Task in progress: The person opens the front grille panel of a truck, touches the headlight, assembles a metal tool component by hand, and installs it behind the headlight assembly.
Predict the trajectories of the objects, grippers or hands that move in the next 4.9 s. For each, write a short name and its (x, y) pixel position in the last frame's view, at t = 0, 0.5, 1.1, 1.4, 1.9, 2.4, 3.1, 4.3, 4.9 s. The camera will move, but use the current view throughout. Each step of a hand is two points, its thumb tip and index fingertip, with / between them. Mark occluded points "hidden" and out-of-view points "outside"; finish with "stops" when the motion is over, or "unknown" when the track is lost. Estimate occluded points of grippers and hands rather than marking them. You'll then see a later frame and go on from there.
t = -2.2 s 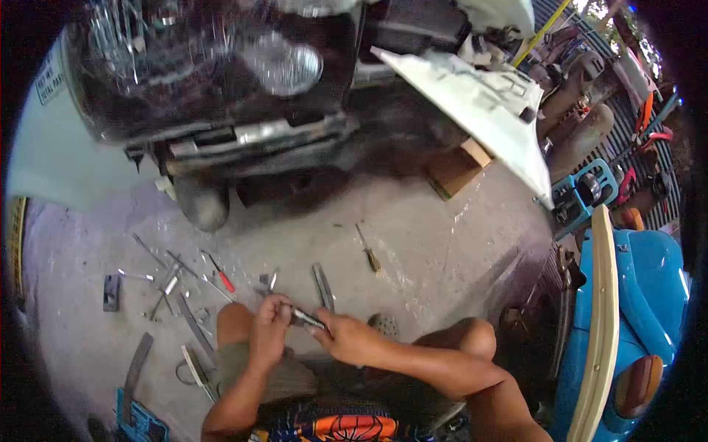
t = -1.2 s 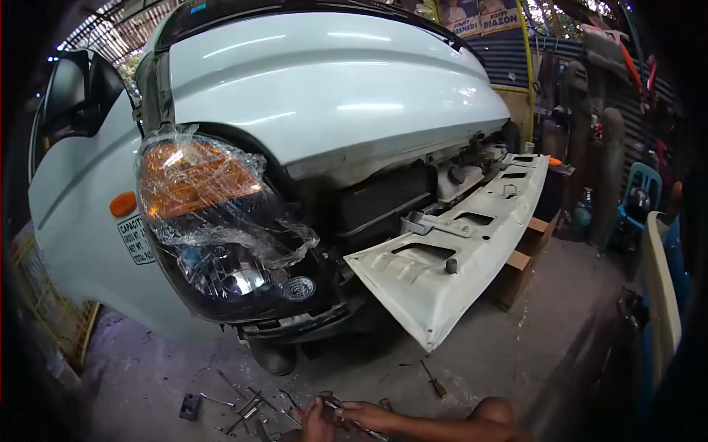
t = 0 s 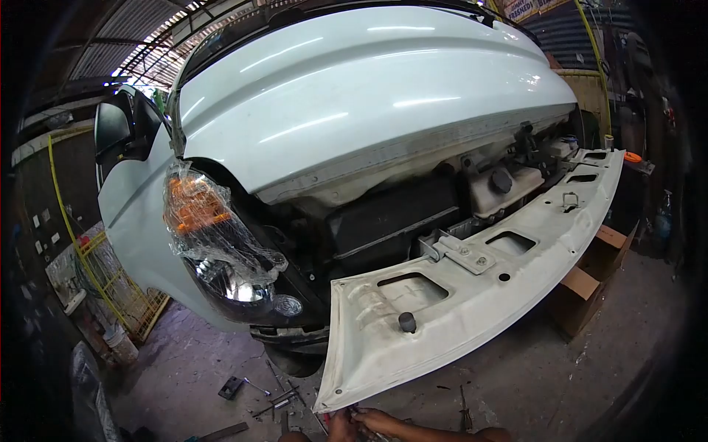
metal tubular socket wrench: (361, 425) (364, 425) (367, 427) (356, 420) (333, 404) (314, 398) (259, 395) (460, 416) (453, 392)
left hand: (345, 405)/(357, 406) (348, 405)/(360, 405) (340, 401)/(352, 398) (327, 397)/(334, 393) (298, 378)/(307, 375) (271, 379)/(288, 363) (255, 354)/(238, 340) (374, 433)/(372, 429) (282, 378)/(269, 375)
right hand: (352, 414)/(352, 422) (359, 411)/(355, 417) (357, 405)/(348, 409) (351, 414)/(347, 413) (339, 419)/(338, 411) (324, 414)/(325, 390) (248, 436)/(269, 399) (459, 422)/(459, 416) (459, 393)/(458, 390)

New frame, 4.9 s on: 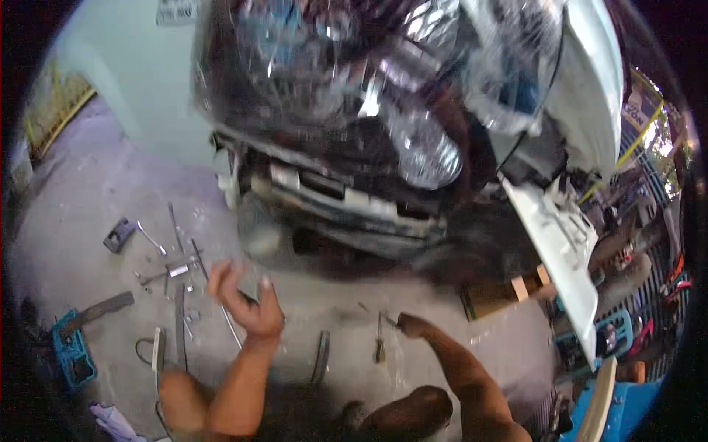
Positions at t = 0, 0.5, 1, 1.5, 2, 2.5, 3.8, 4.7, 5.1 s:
metal tubular socket wrench: (393, 323) (376, 295) hidden hidden hidden (372, 333) (413, 413) (477, 380) (489, 382)
left hand: (267, 278)/(240, 266) (382, 236)/(356, 166) (365, 237)/(339, 173) (356, 234)/(333, 170) (358, 237)/(345, 176) (357, 362)/(355, 339) (404, 354)/(413, 361) (474, 329)/(481, 318) (482, 343)/(489, 334)
right hand: (401, 327)/(396, 322) (375, 302)/(368, 294) (359, 276)/(356, 269) (360, 280)/(359, 273) (355, 296)/(355, 289) (358, 348)/(353, 342) (451, 418)/(471, 387) (474, 385)/(459, 377) (493, 393)/(494, 375)

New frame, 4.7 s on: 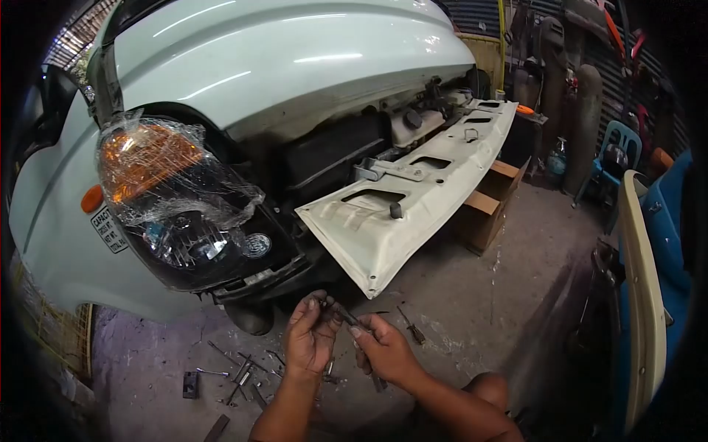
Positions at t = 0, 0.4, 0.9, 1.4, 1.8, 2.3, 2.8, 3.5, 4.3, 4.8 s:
metal tubular socket wrench: (356, 327) (364, 325) (359, 334) (353, 341) (362, 360) (343, 325) (323, 337) (298, 322) (309, 313) (303, 314)
left hand: (312, 303)/(319, 294) (331, 306)/(338, 298) (329, 311)/(336, 304) (321, 319)/(330, 311) (328, 323)/(328, 308) (298, 278)/(299, 257) (294, 301)/(286, 268) (259, 301)/(257, 277) (289, 310)/(275, 277) (282, 312)/(272, 279)
right hand: (353, 331)/(351, 330) (364, 331)/(367, 319) (356, 338)/(361, 335) (349, 341)/(349, 347) (344, 343)/(338, 332) (342, 340)/(343, 306) (330, 320)/(327, 300) (293, 329)/(291, 303) (298, 318)/(300, 300) (294, 318)/(297, 298)

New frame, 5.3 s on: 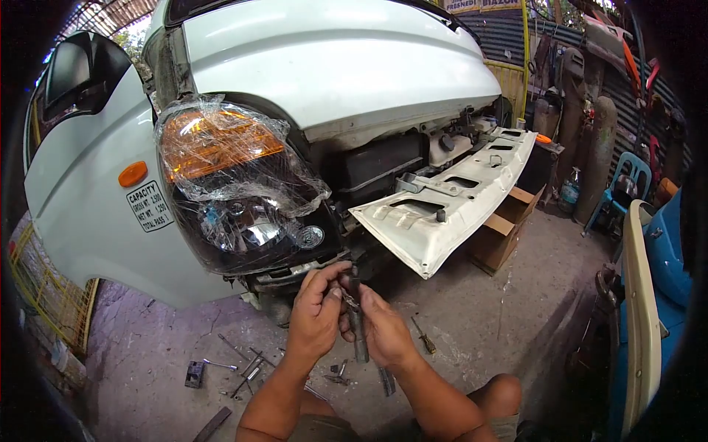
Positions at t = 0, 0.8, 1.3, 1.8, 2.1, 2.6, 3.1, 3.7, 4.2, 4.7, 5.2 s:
metal tubular socket wrench: (355, 316) (351, 297) (369, 234) (381, 187) (366, 194) (348, 189) (349, 194) (355, 194) (353, 186) (342, 179) (330, 153)
left hand: (340, 292)/(343, 263) (167, 397)/(140, 378) unknown
right hand: (360, 294)/(344, 280) (348, 270)/(328, 256) unknown

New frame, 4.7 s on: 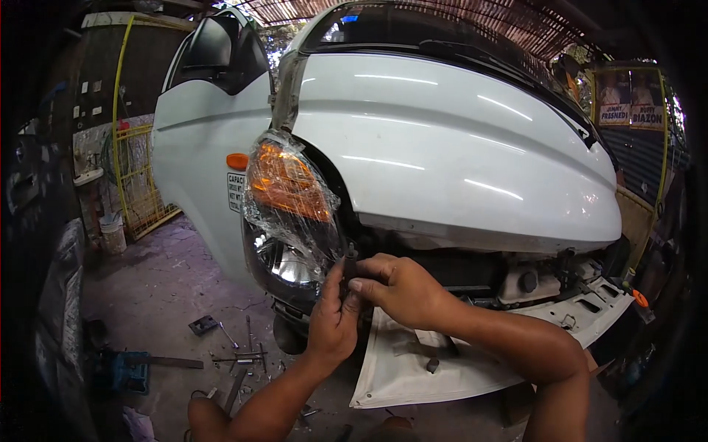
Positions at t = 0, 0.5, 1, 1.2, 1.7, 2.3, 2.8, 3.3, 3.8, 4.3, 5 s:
metal tubular socket wrench: (350, 278) (356, 249) (353, 232) (336, 244) (356, 300) (368, 284) (374, 285) (381, 296) stops
left hand: (355, 292)/(344, 259) (364, 266)/(355, 239) (362, 245)/(353, 218) (345, 260)/(339, 234) (356, 312)/(355, 297) (377, 280)/(370, 273) (378, 268)/(375, 261) (380, 269)/(372, 252) (371, 286)/(366, 267) (389, 423)/(401, 403) (332, 257)/(311, 204)
right hand: (357, 286)/(357, 277) (229, 432)/(198, 421) (228, 426)/(226, 423) (299, 435)/(293, 432) (378, 357)/(370, 352) (373, 314)/(370, 305) (372, 301)/(368, 281) (378, 292)/(374, 280) (384, 283)/(376, 288) stops

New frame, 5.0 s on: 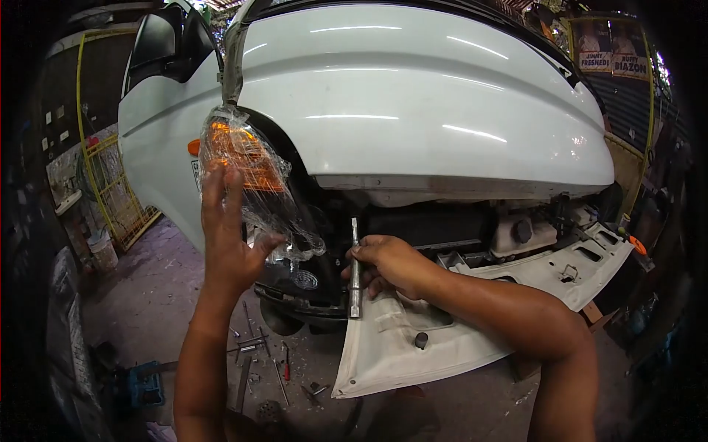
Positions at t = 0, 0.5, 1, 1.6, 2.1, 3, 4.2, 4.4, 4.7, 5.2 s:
left hand: (286, 231)/(251, 175) (316, 250)/(309, 198) (310, 246)/(305, 215) (310, 247)/(305, 214) (319, 227)/(326, 206) (344, 224)/(342, 221) unknown
right hand: (354, 248)/(350, 258) (347, 250)/(341, 260) (343, 251)/(338, 261) (341, 250)/(339, 263) (350, 251)/(343, 262) (346, 250)/(340, 259) (341, 244)/(339, 243) (343, 241)/(340, 242) (344, 241)/(342, 241) (344, 237)/(340, 235)

